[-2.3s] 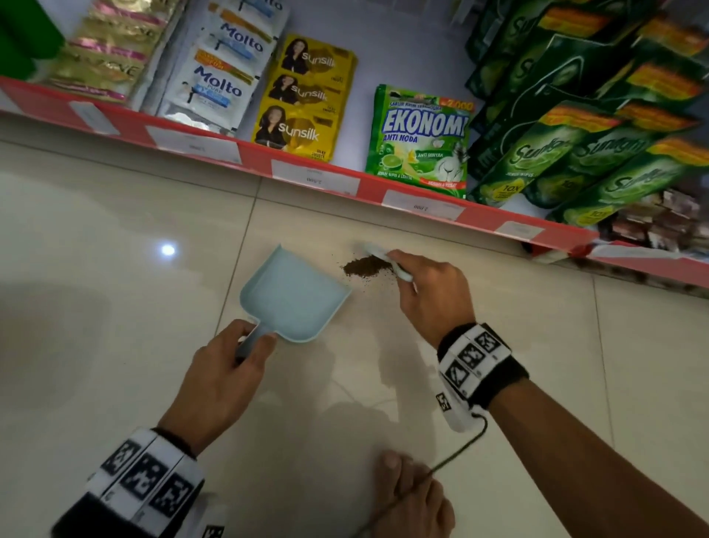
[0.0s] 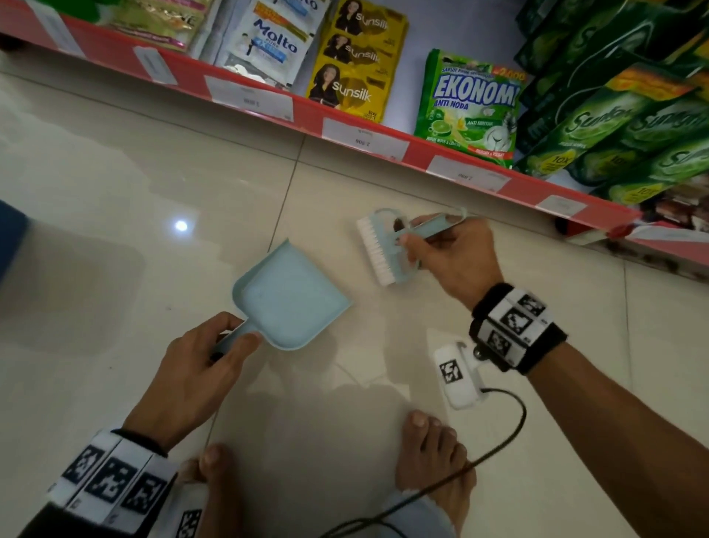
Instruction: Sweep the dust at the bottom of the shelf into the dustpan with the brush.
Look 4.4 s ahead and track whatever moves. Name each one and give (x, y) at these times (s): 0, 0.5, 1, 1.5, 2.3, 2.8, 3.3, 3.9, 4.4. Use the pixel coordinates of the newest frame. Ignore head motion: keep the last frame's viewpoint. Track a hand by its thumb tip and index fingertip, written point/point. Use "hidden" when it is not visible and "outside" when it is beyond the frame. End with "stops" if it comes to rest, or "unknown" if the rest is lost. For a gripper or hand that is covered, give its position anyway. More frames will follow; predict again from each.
light blue dustpan: (289, 298) (325, 302) (328, 301) (324, 291) (361, 282) (359, 281) (358, 283) (371, 282) (377, 284)
small light blue hand brush: (390, 244) (434, 237) (427, 239) (423, 236) (462, 229) (432, 242) (405, 225) (456, 238) (447, 218)
left hand: (263, 337)/(252, 355) (292, 331)/(276, 350) (298, 327)/(279, 347) (332, 326)/(315, 345) (329, 309)/(313, 327) (328, 309)/(310, 326) (327, 309)/(311, 327) (343, 304)/(323, 321) (352, 303)/(336, 317)
right hand: (406, 239)/(410, 230) (449, 230)/(450, 219) (443, 229)/(444, 222) (437, 225)/(439, 229) (465, 236)/(465, 236) (444, 245)/(437, 236) (419, 235)/(406, 229) (463, 248)/(458, 248) (455, 227)/(446, 223)

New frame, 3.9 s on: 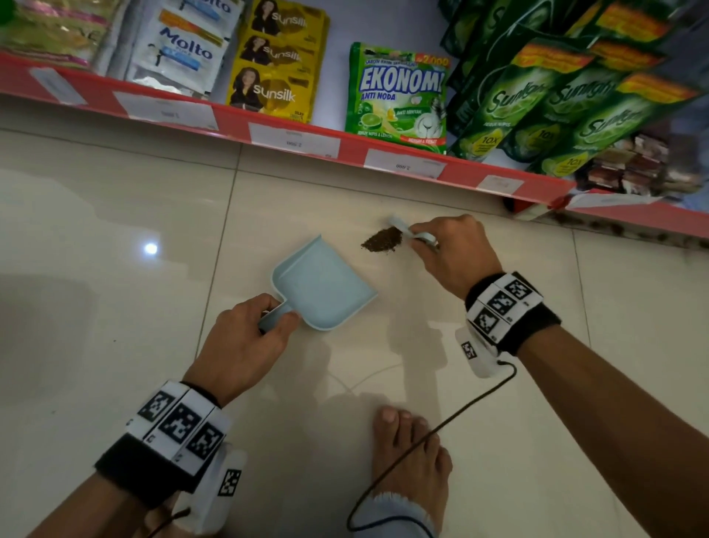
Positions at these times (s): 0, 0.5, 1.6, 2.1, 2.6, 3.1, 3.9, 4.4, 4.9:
light blue dustpan: (321, 284) (327, 285) (323, 284) (321, 283) (314, 284) (329, 282) (358, 276) (357, 278) (357, 283)
small light blue hand brush: (403, 228) (392, 210) (415, 193) (423, 195) (407, 237) (407, 237) (391, 253) (388, 255) (383, 259)
pile of brown dust: (382, 240) (382, 240) (382, 240) (382, 240) (382, 240) (386, 245) (377, 254) (364, 267) (364, 270)
left hand: (295, 310)/(277, 331) (304, 308)/(290, 324) (298, 309)/(282, 328) (296, 308)/(281, 326) (289, 309)/(273, 328) (305, 306)/(292, 322) (343, 295)/(323, 316) (344, 299)/(324, 320) (345, 302)/(330, 324)
right hand: (411, 238)/(407, 239) (401, 219)/(393, 215) (424, 202)/(406, 181) (444, 216)/(424, 190) (430, 240)/(409, 226) (417, 249)/(405, 235) (398, 254)/(396, 251) (400, 260)/(396, 255) (398, 271)/(392, 258)

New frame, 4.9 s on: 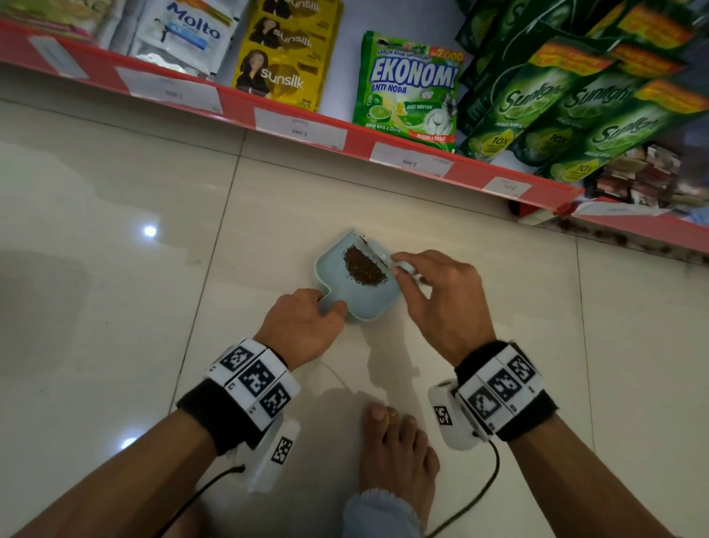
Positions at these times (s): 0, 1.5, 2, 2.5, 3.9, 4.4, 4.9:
light blue dustpan: (356, 278) (349, 289) (347, 290) (344, 292) (317, 302) (293, 324) (281, 326)
small light blue hand brush: (383, 256) (398, 239) (394, 250) (378, 271) (384, 212) (379, 246) (361, 269)
pile of brown dust: (363, 266) (353, 279) (349, 280) (345, 282) (322, 290) (300, 311) (288, 311)
left hand: (343, 297)/(326, 319) (335, 309)/(313, 328) (332, 310)/(308, 330) (326, 312)/(302, 333) (293, 325)/(266, 355) (265, 354)/(242, 379) (253, 362)/(228, 389)
right hand: (399, 269)/(393, 255) (419, 244)/(411, 231) (406, 251)/(399, 246) (386, 258)/(378, 256) (402, 222)/(392, 208) (396, 251)/(388, 240) (370, 262)/(376, 256)

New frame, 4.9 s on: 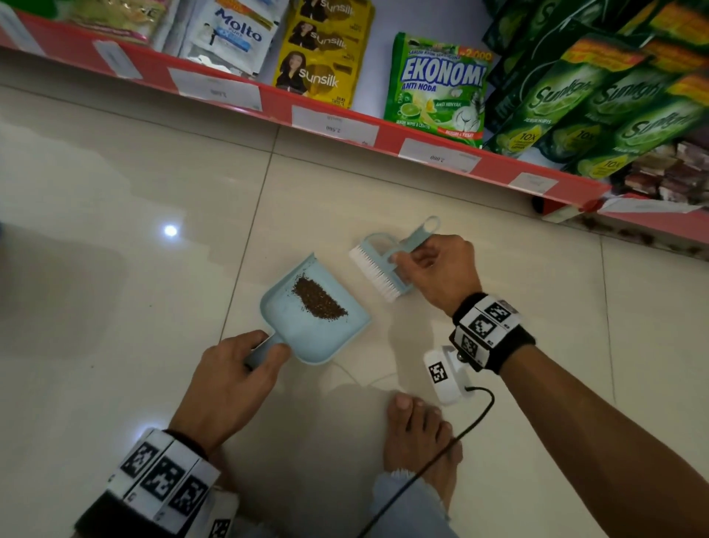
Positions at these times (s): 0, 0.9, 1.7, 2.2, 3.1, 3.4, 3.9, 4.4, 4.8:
light blue dustpan: (312, 312) (367, 287) (361, 291) (354, 293) (347, 295) (344, 294) (339, 296) (339, 291) (416, 289)
small light blue hand brush: (387, 262) (418, 244) (415, 244) (403, 250) (382, 238) (395, 231) (390, 245) (394, 265) (486, 286)
pile of brown dust: (318, 298) (369, 278) (363, 281) (357, 283) (350, 285) (346, 284) (342, 286) (343, 282) (427, 281)
left hand: (287, 344)/(263, 370) (351, 305)/(325, 330) (345, 309)/(318, 328) (340, 311)/(312, 328) (330, 312)/(303, 330) (326, 311)/(298, 330) (322, 314)/(294, 332) (322, 308)/(295, 332) (393, 302)/(360, 324)
right hand: (396, 255)/(401, 249) (427, 253)/(421, 249) (431, 246)/(427, 243) (413, 253)/(409, 255) (393, 245)/(386, 241) (411, 223)/(406, 218) (404, 238)/(401, 235) (413, 253)/(410, 252) (544, 265)/(529, 264)

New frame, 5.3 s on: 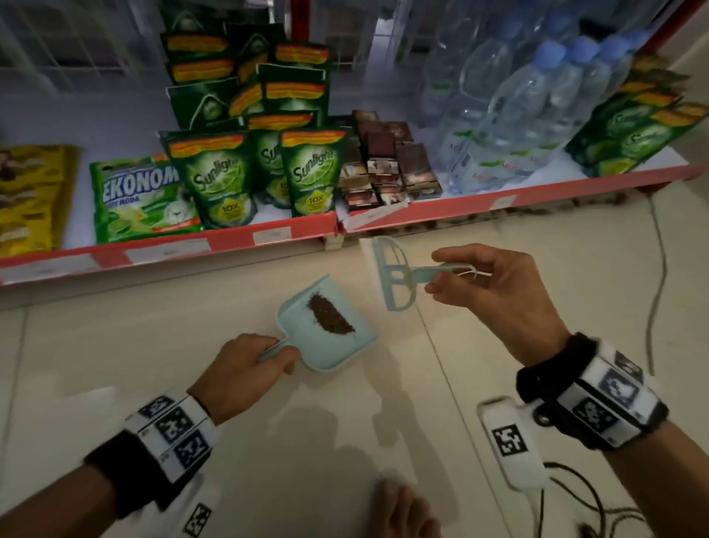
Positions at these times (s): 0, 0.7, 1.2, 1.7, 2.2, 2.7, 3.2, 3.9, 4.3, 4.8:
light blue dustpan: (323, 326) (382, 282) (383, 280) (378, 287) (374, 292) (381, 294) (371, 305) (371, 308) (378, 307) (396, 297)
small light blue hand brush: (401, 274) (407, 235) (408, 232) (380, 235) (370, 239) (379, 238) (372, 244) (366, 247) (436, 241) (438, 246)
pile of brown dust: (329, 315) (385, 273) (386, 271) (379, 278) (374, 284) (382, 287) (372, 296) (373, 299) (380, 298) (398, 289)
left hand: (295, 348)/(289, 374) (366, 300)/(353, 321) (370, 299)/(361, 322) (368, 308)/(368, 328) (363, 317)/(368, 335) (370, 319)/(373, 338) (358, 333)/(367, 351) (360, 337)/(368, 354) (367, 338)/(371, 357) (386, 326)/(387, 346)
right hand: (438, 277)/(436, 261) (434, 235)/(425, 234) (417, 240)/(400, 222) (417, 236)/(387, 220) (411, 238)/(384, 229) (420, 234)/(390, 225) (410, 237)/(387, 230) (402, 237)/(375, 236) (480, 232)/(451, 228) (488, 237)/(456, 236)

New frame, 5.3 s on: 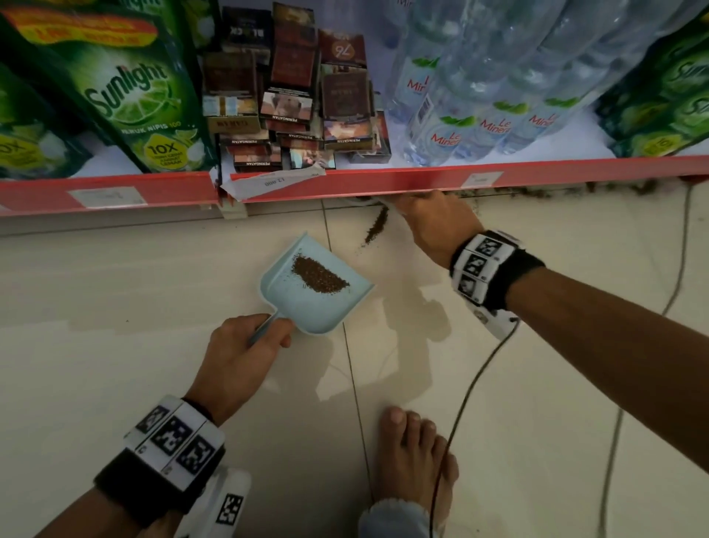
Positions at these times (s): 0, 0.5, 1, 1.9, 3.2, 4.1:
light blue dustpan: (314, 286) (317, 299) (295, 304) (292, 292) (286, 296) (278, 297)
small light blue hand brush: (366, 201) (357, 219) (429, 229) (304, 222) (287, 217) (300, 212)
pile of brown dust: (319, 275) (323, 288) (300, 293) (295, 281) (292, 285) (284, 284)
left hand: (289, 321)/(283, 347) (292, 332)/(288, 362) (270, 341)/(270, 367) (268, 325)/(267, 354) (264, 329)/(263, 358) (252, 332)/(253, 361)
right hand: (413, 212)/(376, 183) (421, 228)/(389, 207) (482, 233)/(452, 220) (333, 245)/(329, 215) (316, 209)/(309, 209) (340, 221)/(314, 205)

